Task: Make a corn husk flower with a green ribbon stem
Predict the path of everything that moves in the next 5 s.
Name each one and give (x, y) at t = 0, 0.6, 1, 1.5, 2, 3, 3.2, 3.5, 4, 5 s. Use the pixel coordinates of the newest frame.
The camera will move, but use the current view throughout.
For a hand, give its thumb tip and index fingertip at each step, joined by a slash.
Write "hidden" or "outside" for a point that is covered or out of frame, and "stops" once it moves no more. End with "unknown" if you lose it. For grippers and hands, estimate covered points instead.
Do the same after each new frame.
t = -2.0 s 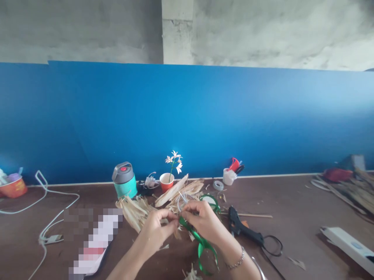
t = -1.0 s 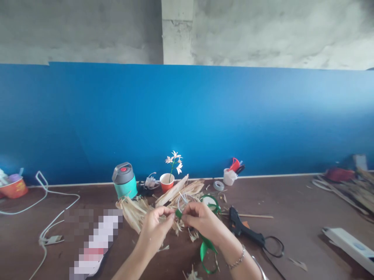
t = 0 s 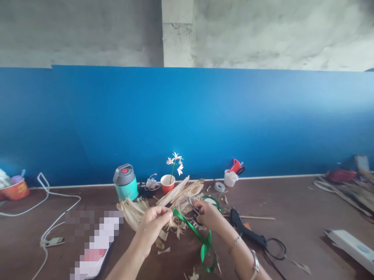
black-handled scissors: (195, 208) (205, 202) (199, 216) (183, 232) (179, 225) (180, 223) (181, 223) (181, 223) (178, 227) (176, 228)
small corn husk flower: (171, 221) (169, 219) (165, 216) (158, 211) (160, 214) (163, 213) (163, 213) (164, 213) (170, 215) (171, 216)
green ribbon: (202, 237) (202, 237) (187, 219) (183, 212) (186, 205) (186, 199) (186, 199) (187, 201) stops
left hand: (173, 212)/(173, 215) (172, 210)/(173, 215) (169, 205)/(168, 211) (163, 201)/(163, 204) (165, 204)/(164, 207) (168, 207)/(168, 208) (168, 206)/(169, 209) (167, 206)/(165, 206) (169, 206)/(171, 206) (169, 206)/(167, 210)
right hand: (201, 220)/(195, 210) (196, 205)/(197, 195) (193, 228)/(193, 225) (175, 245)/(180, 246) (168, 235)/(174, 232) (172, 234)/(175, 230) (172, 233)/(175, 230) (174, 234)/(175, 230) (172, 239)/(171, 231) (163, 231)/(171, 230)

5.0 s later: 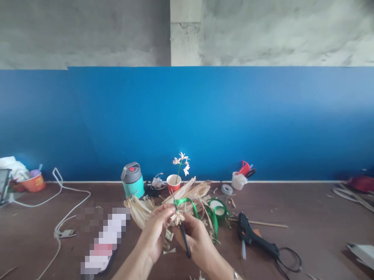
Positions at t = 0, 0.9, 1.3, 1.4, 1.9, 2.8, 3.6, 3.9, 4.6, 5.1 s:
black-handled scissors: (183, 229) (182, 229) (181, 229) (182, 229) (183, 227) (183, 225) (183, 225) (184, 225) (193, 220) (194, 222)
green ribbon: (193, 205) (192, 208) (186, 210) (188, 210) (184, 207) (180, 209) (179, 209) (179, 209) (187, 243) (187, 243)
left hand: (176, 207)/(173, 211) (175, 207)/(173, 211) (176, 207)/(174, 212) (176, 207)/(174, 213) (177, 208)/(175, 215) (177, 209)/(173, 218) (177, 210)/(174, 216) (178, 210)/(175, 216) (177, 206)/(173, 211) (179, 212)/(177, 216)
right hand: (169, 232)/(177, 231) (168, 233)/(171, 230) (170, 229)/(171, 231) (169, 231)/(173, 232) (169, 231)/(174, 231) (169, 232)/(174, 231) (169, 231)/(176, 231) (169, 232)/(177, 232) (203, 228)/(199, 214) (204, 237)/(197, 220)

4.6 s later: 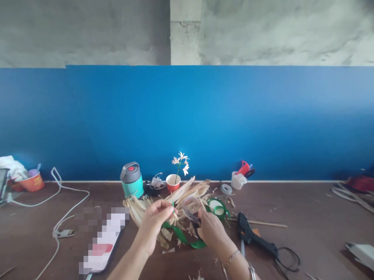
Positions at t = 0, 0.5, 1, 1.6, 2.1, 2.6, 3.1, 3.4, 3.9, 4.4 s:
black-handled scissors: (192, 219) (193, 221) (192, 231) stops
small corn husk flower: (174, 215) (176, 219) (181, 218) (181, 220) (181, 221) (183, 226) (184, 241) (184, 245) (186, 247) (189, 251)
left hand: (176, 206)/(172, 211) (178, 211)/(176, 215) (184, 219)/(179, 221) (177, 220)/(181, 224) (180, 222)/(185, 222) (181, 228)/(186, 228) (188, 235)/(185, 233) (189, 238)/(186, 234) (191, 239)/(189, 235) (190, 242)/(189, 239)
right hand: (202, 227)/(198, 214) (203, 236)/(196, 220) (186, 217)/(181, 217) (185, 211)/(193, 226) (187, 214)/(199, 225) (190, 219)/(196, 227) (192, 223)/(194, 230) (192, 224)/(194, 231) (190, 224)/(193, 231) (189, 225)/(193, 232)

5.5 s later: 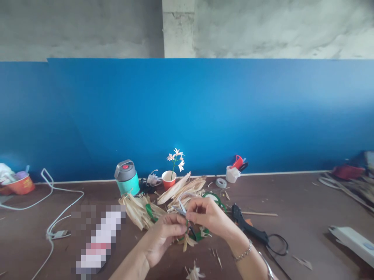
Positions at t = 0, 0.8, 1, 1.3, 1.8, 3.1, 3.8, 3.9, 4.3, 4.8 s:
small corn husk flower: (186, 239) (183, 243) (179, 243) (179, 241) (183, 244) (182, 242) (185, 244) (186, 244) (184, 243) (183, 234)
left hand: (188, 229)/(186, 229) (187, 227)/(183, 232) (187, 226)/(183, 231) (188, 228)/(183, 234) (185, 222)/(185, 231) (183, 217)/(188, 226) (188, 231)/(183, 235) (185, 223)/(187, 230) stops

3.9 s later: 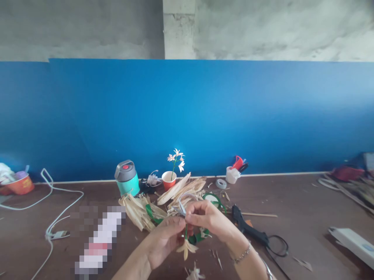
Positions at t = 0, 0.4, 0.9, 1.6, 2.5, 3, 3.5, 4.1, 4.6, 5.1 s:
black-handled scissors: (186, 222) (186, 222) (186, 222) (187, 222) (193, 203) (184, 209) stops
small corn husk flower: (186, 245) (184, 244) (183, 234) (178, 215) (170, 212) (171, 214) (171, 214) (170, 214) (170, 214) (167, 213)
left hand: (186, 224)/(187, 231) (187, 224)/(186, 232) (187, 224)/(185, 232) (178, 209)/(178, 212) (175, 207)/(172, 210) (176, 208)/(175, 209) (175, 207)/(174, 207) (175, 207)/(171, 210) (175, 207)/(170, 211) (172, 204)/(170, 207)
right hand: (186, 219)/(190, 223) (185, 218)/(189, 223) (185, 211)/(191, 216) (198, 238)/(192, 219) (202, 212)/(191, 202) (199, 216)/(184, 204) (197, 217)/(181, 204) stops

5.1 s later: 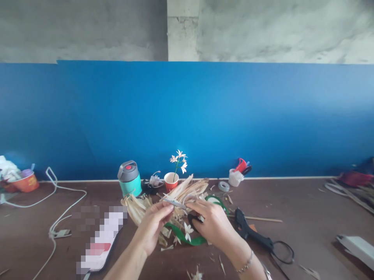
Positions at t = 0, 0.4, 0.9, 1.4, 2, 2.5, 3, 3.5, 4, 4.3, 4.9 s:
black-handled scissors: (187, 210) (186, 211) (186, 211) (186, 211) (197, 200) (193, 204) (187, 209) (186, 209) (186, 209) (187, 210) (190, 201)
small corn husk flower: (169, 215) (171, 215) (172, 215) (172, 216) (174, 214) (189, 226) (177, 220) (176, 216) stops
left hand: (175, 206)/(172, 209) (176, 207)/(175, 209) (177, 209)/(176, 208) (176, 208)/(173, 210) (180, 211)/(175, 218) (193, 225)/(187, 227) (179, 211)/(179, 213) (180, 208)/(180, 207) (179, 208)/(179, 210) (180, 209)/(179, 212) (178, 208)/(175, 213)
right hand: (199, 219)/(184, 206) (198, 221)/(183, 208) (198, 222)/(182, 208) (198, 222)/(183, 210) (189, 210)/(191, 197) (184, 213)/(187, 201) (200, 221)/(187, 209) (200, 221)/(183, 207) (199, 222)/(182, 207) (200, 221)/(184, 208) (195, 213)/(189, 201)

